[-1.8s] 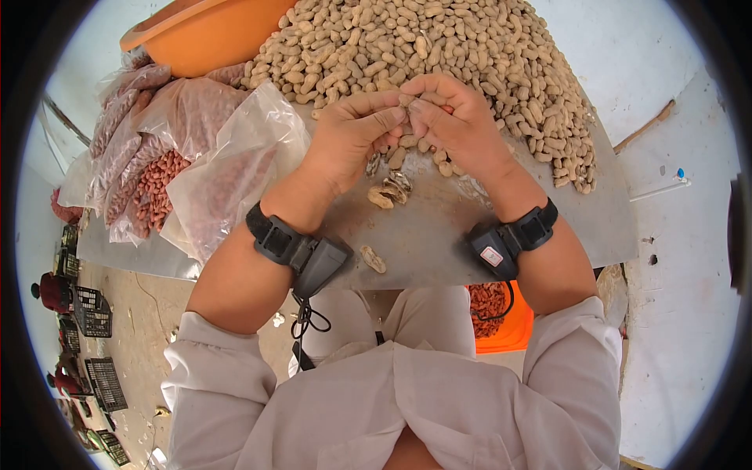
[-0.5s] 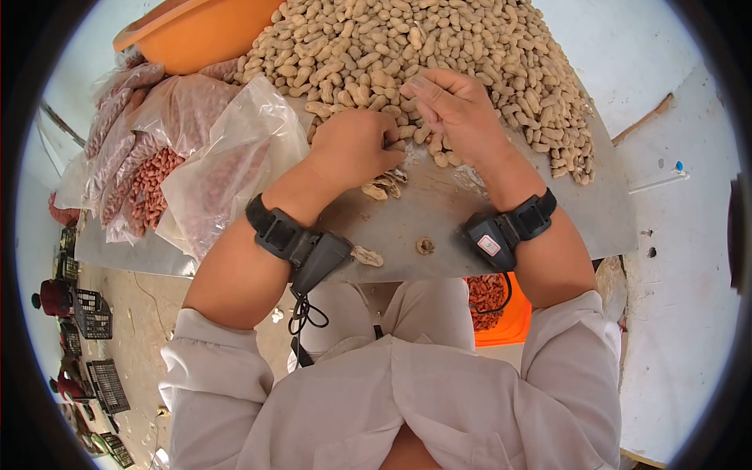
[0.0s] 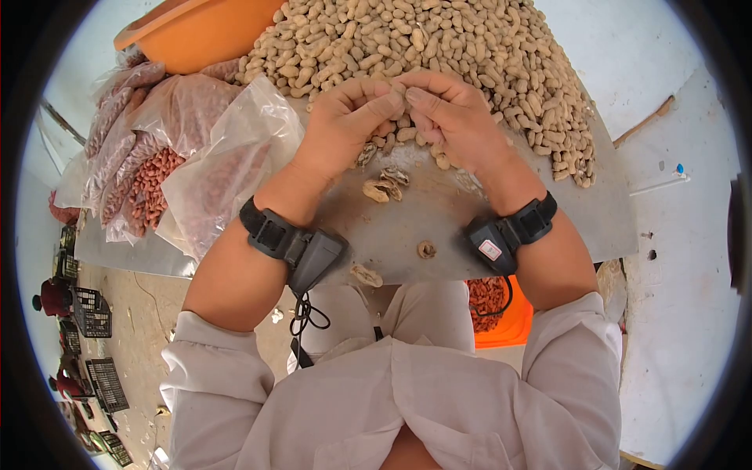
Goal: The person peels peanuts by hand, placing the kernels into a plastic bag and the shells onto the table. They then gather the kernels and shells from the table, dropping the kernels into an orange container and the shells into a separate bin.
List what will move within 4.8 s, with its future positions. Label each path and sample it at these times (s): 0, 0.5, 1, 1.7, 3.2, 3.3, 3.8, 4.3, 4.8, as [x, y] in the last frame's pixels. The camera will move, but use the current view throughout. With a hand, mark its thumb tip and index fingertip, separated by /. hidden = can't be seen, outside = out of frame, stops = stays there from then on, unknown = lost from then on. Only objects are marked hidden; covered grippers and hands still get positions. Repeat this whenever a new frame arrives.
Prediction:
tan peanut pod: [397, 94] [402, 93] [393, 92] [393, 98] [401, 107] [398, 125] [395, 197] stops
tan peanut pod: hidden hidden hidden hidden hidden hidden hidden [416, 117] [405, 95]
left hand: [395, 99]/[397, 99] [385, 91]/[400, 86] [386, 91]/[391, 85] [391, 90]/[393, 103] [387, 95]/[394, 93] [383, 99]/[398, 101] [396, 105]/[403, 113] [405, 121]/[406, 105] [402, 107]/[406, 98]
right hand: [412, 93]/[396, 87] [405, 98]/[398, 78] [402, 103]/[401, 92] [396, 109]/[403, 111] [410, 104]/[418, 127] [415, 123]/[423, 138] [439, 131]/[431, 121] [421, 112]/[420, 112] [411, 95]/[403, 95]

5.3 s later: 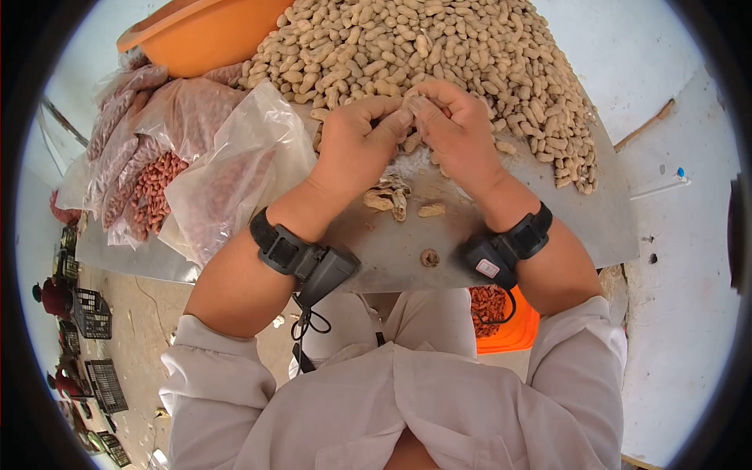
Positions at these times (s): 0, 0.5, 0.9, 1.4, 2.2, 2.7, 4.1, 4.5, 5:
tan peanut pod: [410, 103] [410, 94] [413, 94] [416, 101] [407, 168] stops
tan peanut pod: hidden hidden hidden hidden [399, 137] [400, 107] [396, 108] [398, 105] [405, 95]
left hand: [405, 112]/[411, 121] [397, 98]/[414, 107] [404, 104]/[412, 96] [413, 110]/[417, 93] [402, 140]/[401, 126] [403, 116]/[402, 96] [403, 109]/[405, 111] [404, 111]/[405, 115] [396, 93]/[412, 108]
right hand: [416, 101]/[408, 102] [425, 96]/[413, 95] [429, 96]/[414, 105] [414, 105]/[405, 104] [442, 80]/[431, 81] [412, 99]/[402, 102] [403, 108]/[386, 102] [403, 108]/[387, 104] [410, 103]/[391, 88]

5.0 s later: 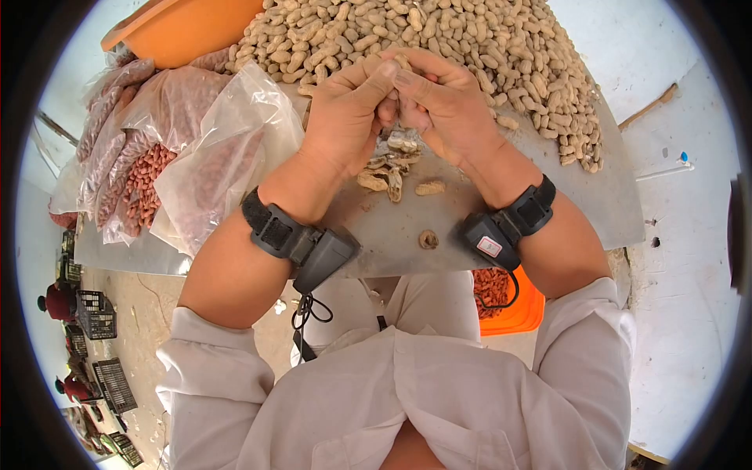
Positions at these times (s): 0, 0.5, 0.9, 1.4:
tan peanut pod: [397, 65] [367, 63] [404, 68] hidden
handful of red peanut kernels: hidden hidden [425, 100] [452, 79]
left hand: [387, 63]/[406, 79] [350, 56]/[375, 57] [398, 80]/[404, 58] [418, 124]/[415, 106]
right hand: [402, 72]/[382, 59] [411, 91]/[386, 81] [420, 60]/[406, 81] [446, 45]/[428, 51]

